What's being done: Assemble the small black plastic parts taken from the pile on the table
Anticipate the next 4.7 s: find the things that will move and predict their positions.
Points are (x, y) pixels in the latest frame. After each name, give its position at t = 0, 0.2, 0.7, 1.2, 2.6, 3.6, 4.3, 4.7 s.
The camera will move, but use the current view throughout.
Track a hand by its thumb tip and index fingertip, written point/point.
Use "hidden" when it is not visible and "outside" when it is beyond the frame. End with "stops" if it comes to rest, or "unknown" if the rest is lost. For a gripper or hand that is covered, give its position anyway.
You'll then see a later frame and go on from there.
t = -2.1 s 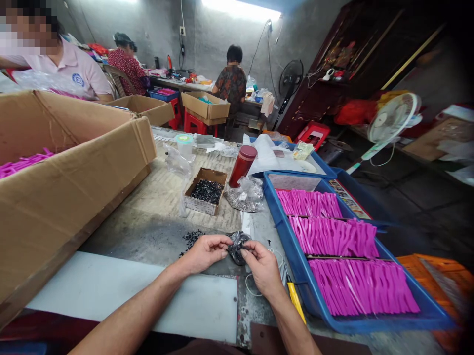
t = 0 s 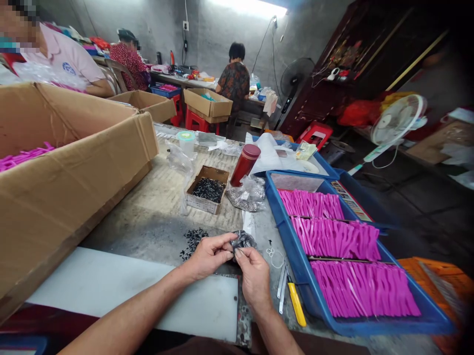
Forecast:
small black plastic part: hidden hidden hidden hidden (224, 237) (229, 247) (233, 251) (237, 254)
left hand: (232, 254)/(237, 239) (232, 253)/(237, 239) (227, 246)/(230, 227) (204, 189)/(209, 186) (225, 242)/(223, 239) (229, 252)/(228, 252) (234, 255)/(233, 256) (233, 256)/(235, 260)
right hand: (236, 251)/(235, 255) (236, 252)/(234, 256) (242, 251)/(241, 244) (257, 257)/(252, 252) (256, 253)/(250, 250) (245, 249)/(241, 251) (250, 253)/(242, 249) (244, 257)/(239, 252)

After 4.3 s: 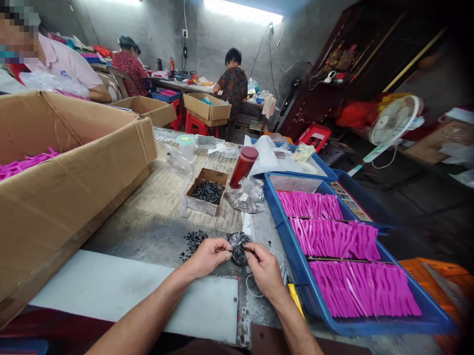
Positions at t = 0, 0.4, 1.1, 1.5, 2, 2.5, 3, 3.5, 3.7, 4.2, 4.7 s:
small black plastic part: (232, 251) (236, 255) (237, 259) (236, 262) (236, 258) hidden hidden hidden hidden hidden hidden
left hand: (233, 256)/(232, 257) (232, 257)/(234, 261) (233, 262)/(235, 268) (233, 265)/(235, 271) (232, 262)/(233, 267) (200, 187)/(202, 186) (209, 253)/(209, 254) (210, 250)/(211, 255) (212, 245)/(212, 253) (216, 244)/(217, 244) (217, 248)/(223, 244)
right hand: (249, 254)/(241, 250) (243, 258)/(238, 253) (243, 264)/(239, 261) (239, 265)/(237, 261) (242, 260)/(239, 252) (248, 260)/(244, 255) (248, 262)/(245, 259) (249, 262)/(246, 260) (252, 260)/(247, 259) (244, 252)/(238, 253) (244, 250)/(239, 253)

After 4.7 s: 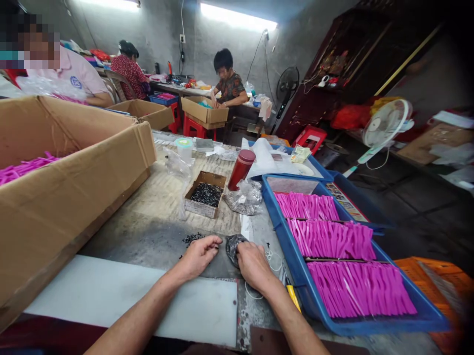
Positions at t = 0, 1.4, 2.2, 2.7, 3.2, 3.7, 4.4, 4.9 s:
small black plastic part: (219, 246) (227, 257) (228, 260) (227, 262) stops
left hand: (217, 250)/(222, 246) (223, 259)/(223, 263) (225, 262)/(226, 269) (226, 264)/(226, 271) stops
right hand: (243, 252)/(238, 255) (235, 264)/(230, 258) (234, 268)/(230, 263) (233, 269)/(230, 266) stops

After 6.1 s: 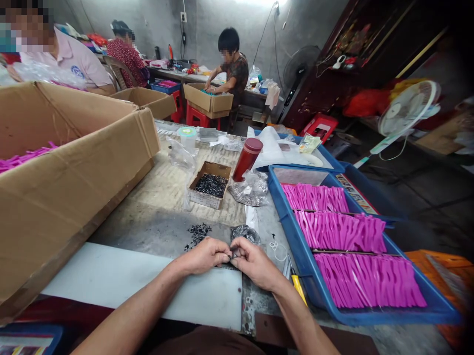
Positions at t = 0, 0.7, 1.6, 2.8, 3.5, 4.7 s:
small black plastic part: (231, 256) (227, 245) hidden hidden hidden hidden
left hand: (228, 259)/(226, 266) (224, 247)/(226, 251) (207, 235)/(209, 238) (208, 238)/(209, 242) (209, 237)/(208, 242) (214, 237)/(213, 242)
right hand: (234, 260)/(231, 255) (240, 255)/(238, 248) (251, 256)/(248, 255) (251, 258)/(248, 257) (250, 261)/(247, 261) (249, 262)/(247, 262)

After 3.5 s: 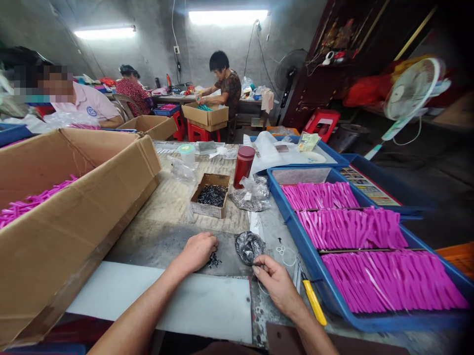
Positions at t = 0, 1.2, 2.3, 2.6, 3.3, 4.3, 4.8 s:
small black plastic part: hidden hidden (246, 262) (238, 252) stops
left hand: (214, 247)/(213, 252) (218, 246)/(218, 252) (241, 262)/(245, 270) (236, 252)/(238, 260) (232, 253)/(236, 259) (234, 255)/(237, 261) (234, 255)/(239, 262)
right hand: (255, 268)/(253, 268) (253, 269)/(252, 270) (248, 267)/(246, 273) (261, 248)/(257, 243) (261, 241)/(254, 234) (252, 248)/(249, 250) (254, 244)/(250, 245)

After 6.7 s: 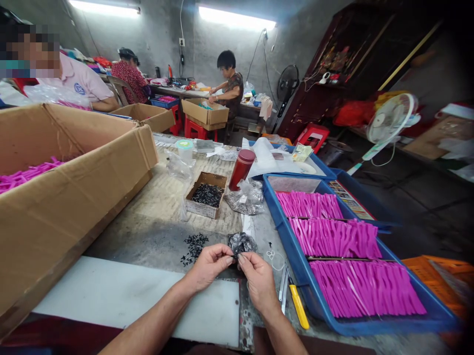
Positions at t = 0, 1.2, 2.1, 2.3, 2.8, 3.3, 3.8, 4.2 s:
left hand: (234, 260)/(233, 261) (234, 261)/(234, 265) (230, 258)/(231, 263) (216, 225)/(217, 230) (207, 224)/(211, 226) (204, 257)/(208, 260) (212, 260)/(218, 266) (230, 269)/(241, 271)
right hand: (240, 257)/(238, 263) (240, 258)/(237, 265) (240, 259)/(235, 253) (249, 260)/(243, 256) (254, 265)/(247, 259) (252, 266)/(246, 263) (248, 269)/(241, 269) (244, 270)/(238, 271)

